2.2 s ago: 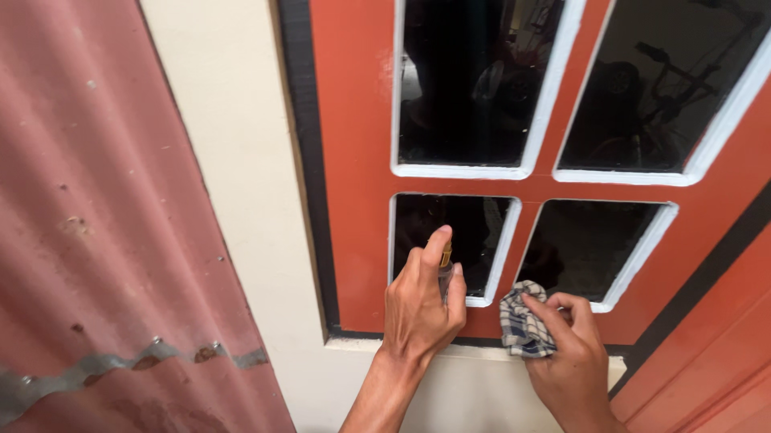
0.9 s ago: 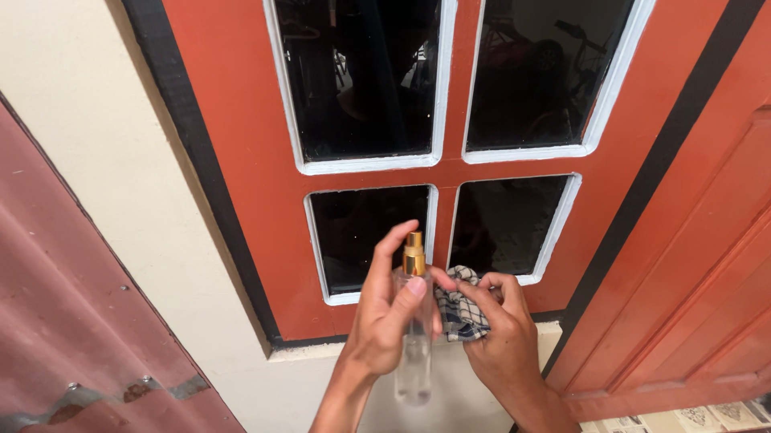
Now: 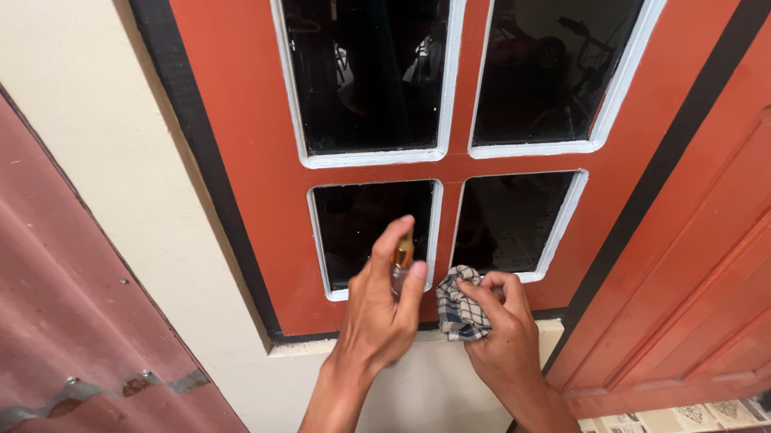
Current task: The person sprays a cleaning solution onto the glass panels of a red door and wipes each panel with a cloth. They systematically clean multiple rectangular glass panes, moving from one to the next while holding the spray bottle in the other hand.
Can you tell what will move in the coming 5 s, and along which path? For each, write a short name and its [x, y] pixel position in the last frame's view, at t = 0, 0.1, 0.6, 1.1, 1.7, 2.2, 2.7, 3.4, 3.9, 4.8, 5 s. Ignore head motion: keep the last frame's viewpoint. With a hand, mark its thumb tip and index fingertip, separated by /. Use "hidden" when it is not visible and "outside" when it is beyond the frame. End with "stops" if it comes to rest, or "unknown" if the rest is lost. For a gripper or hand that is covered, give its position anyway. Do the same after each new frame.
clear spray bottle with gold top: [401, 267] [401, 253] [356, 261] [335, 292] [334, 326] [308, 321] stops
checkered cloth: [460, 307] [461, 307] [461, 309] [462, 293] [316, 230] [336, 296] [324, 264] [392, 288] [384, 301] [320, 230] [333, 293]
left hand: [422, 263]/[409, 213] [417, 253]/[404, 206] [373, 251]/[352, 213] [351, 281]/[325, 247] [348, 313]/[322, 290] [325, 313]/[294, 290] stops
right hand: [457, 318]/[459, 282] [457, 319]/[459, 282] [454, 319]/[457, 284] [452, 303]/[457, 260] [344, 255]/[331, 198] [357, 312]/[335, 280] [358, 276]/[334, 234] [419, 302]/[409, 264] [410, 320]/[394, 272] [350, 260]/[329, 208] [360, 302]/[334, 258]

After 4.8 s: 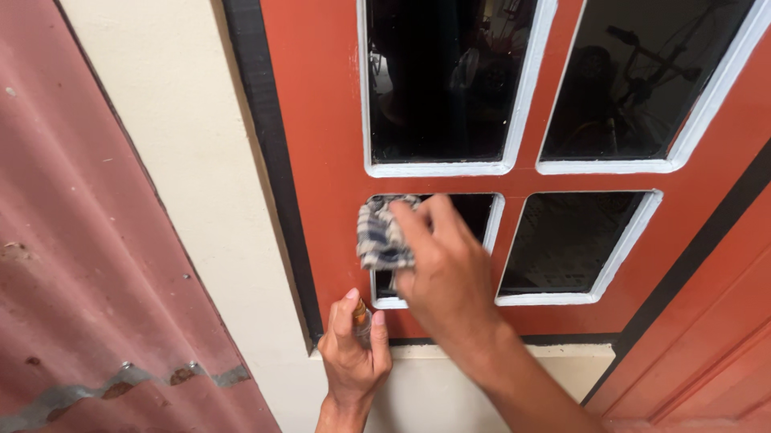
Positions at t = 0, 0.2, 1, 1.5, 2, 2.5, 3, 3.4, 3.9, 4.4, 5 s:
clear spray bottle with gold top: [363, 322] [364, 323] [362, 322] [363, 320] [363, 318] [362, 315] [365, 318] [372, 315] [392, 321] [390, 320] [388, 333]
checkered cloth: [384, 235] [391, 297] [466, 235] [411, 310] [386, 235] [398, 286] [420, 303] [423, 303] [472, 230] [456, 293] [371, 234]
left hand: [376, 312]/[352, 289] [377, 316]/[352, 290] [376, 311]/[349, 291] [375, 311]/[349, 289] [375, 316]/[349, 290] [373, 315]/[348, 290] [378, 314]/[352, 289] [387, 313]/[362, 286] [403, 316]/[382, 289] [402, 317]/[379, 288] [401, 322]/[377, 294]
right hand: [410, 266]/[395, 213] [416, 308]/[394, 263] [487, 268]/[484, 209] [433, 329]/[426, 289] [411, 260]/[397, 216] [430, 298]/[408, 262] [445, 318]/[427, 281] [448, 319]/[431, 284] [490, 251]/[487, 204] [470, 310]/[470, 264] [400, 252]/[391, 205]

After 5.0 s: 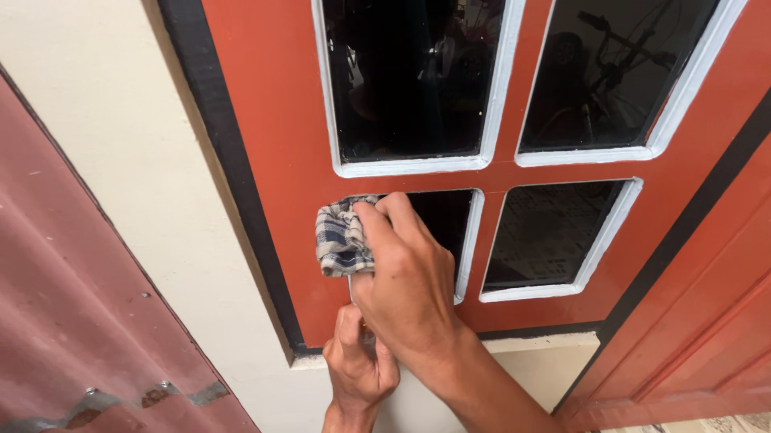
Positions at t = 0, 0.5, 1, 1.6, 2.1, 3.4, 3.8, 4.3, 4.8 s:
clear spray bottle with gold top: [367, 339] [368, 330] [368, 327] [367, 325] [368, 326] [367, 327] [349, 332] [338, 332] [340, 330]
checkered cloth: [345, 238] [369, 294] [426, 314] [444, 242] [416, 235] [359, 242] [369, 294] [366, 305] [375, 241]
left hand: [381, 327]/[355, 300] [376, 331]/[355, 301] [374, 329]/[352, 297] [375, 328]/[353, 297] [377, 329]/[354, 297] [375, 328]/[352, 298] [359, 330]/[335, 300] [349, 332]/[323, 302] [349, 331]/[322, 303]
right hand: [376, 256]/[364, 207] [378, 314]/[369, 285] [446, 335]/[429, 288] [460, 277]/[449, 224] [441, 248]/[419, 214] [374, 262]/[370, 215] [378, 307]/[372, 265] [369, 316]/[368, 277] [395, 260]/[389, 212]

